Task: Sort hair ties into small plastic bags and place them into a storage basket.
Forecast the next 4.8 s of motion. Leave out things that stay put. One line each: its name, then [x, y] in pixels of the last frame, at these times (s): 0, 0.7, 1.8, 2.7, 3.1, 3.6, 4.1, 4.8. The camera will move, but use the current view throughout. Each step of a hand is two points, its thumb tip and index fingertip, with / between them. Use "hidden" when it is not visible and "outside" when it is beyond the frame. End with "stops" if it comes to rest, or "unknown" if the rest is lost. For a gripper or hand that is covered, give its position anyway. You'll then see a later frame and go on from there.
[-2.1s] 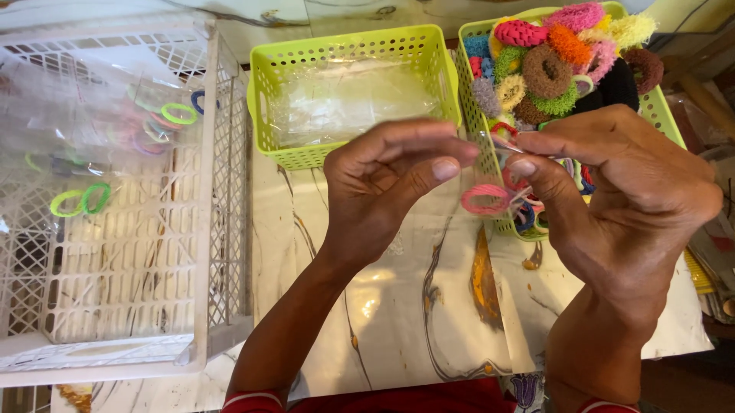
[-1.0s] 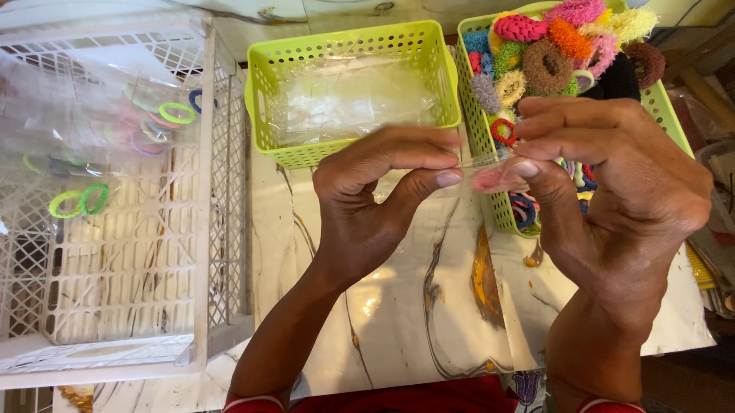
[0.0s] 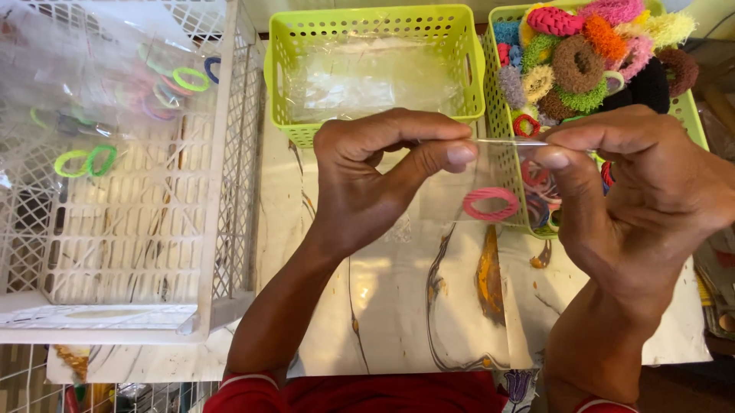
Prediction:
clear bag with pink hair tie: [491, 184] [347, 233] [21, 156] [75, 194] [63, 170] [63, 156] [77, 159] [94, 162]
left hand: [464, 157]/[463, 138] [377, 181]/[367, 150] [44, 160]/[21, 147] [73, 198]/[65, 170] [71, 169]/[56, 170] [84, 181]/[52, 140] [71, 156]/[59, 145] [82, 135]/[70, 146]
right hand: [558, 151]/[567, 143] [448, 174]/[479, 103] [474, 128]/[476, 127] [481, 132]/[485, 128] [500, 135]/[497, 136] [493, 143]/[496, 140] [659, 162]/[623, 159] [489, 288]/[517, 287]

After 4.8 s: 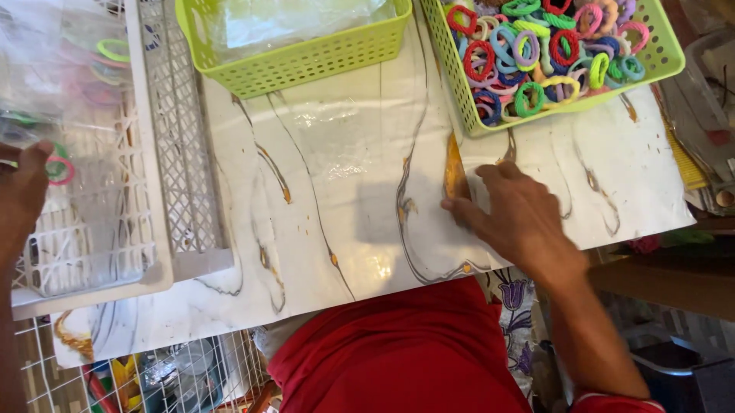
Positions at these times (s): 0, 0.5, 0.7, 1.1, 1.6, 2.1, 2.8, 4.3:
clear bag with pink hair tie: [57, 178] [32, 190] [13, 198] stops
empty clear plastic bag: [335, 140] [335, 140] [335, 140] [335, 140] [335, 140] [353, 146] [328, 148] [345, 143]
empty clear plastic bag: hidden hidden hidden [285, 11] outside [269, 0] [278, 29] [278, 29]
left hand: [40, 155]/[34, 169] [120, 120]/[123, 126] [203, 84]/[202, 92] [262, 143]/[258, 144] [296, 166]/[282, 155] [326, 185]/[332, 180] [292, 150]/[272, 129] [320, 148]/[316, 139]
right hand: [450, 204]/[480, 196] [439, 156]/[445, 139] [376, 29]/[378, 4] [344, 14]/[321, 2] outside outside [324, 136]/[324, 131] [338, 136]/[333, 119]

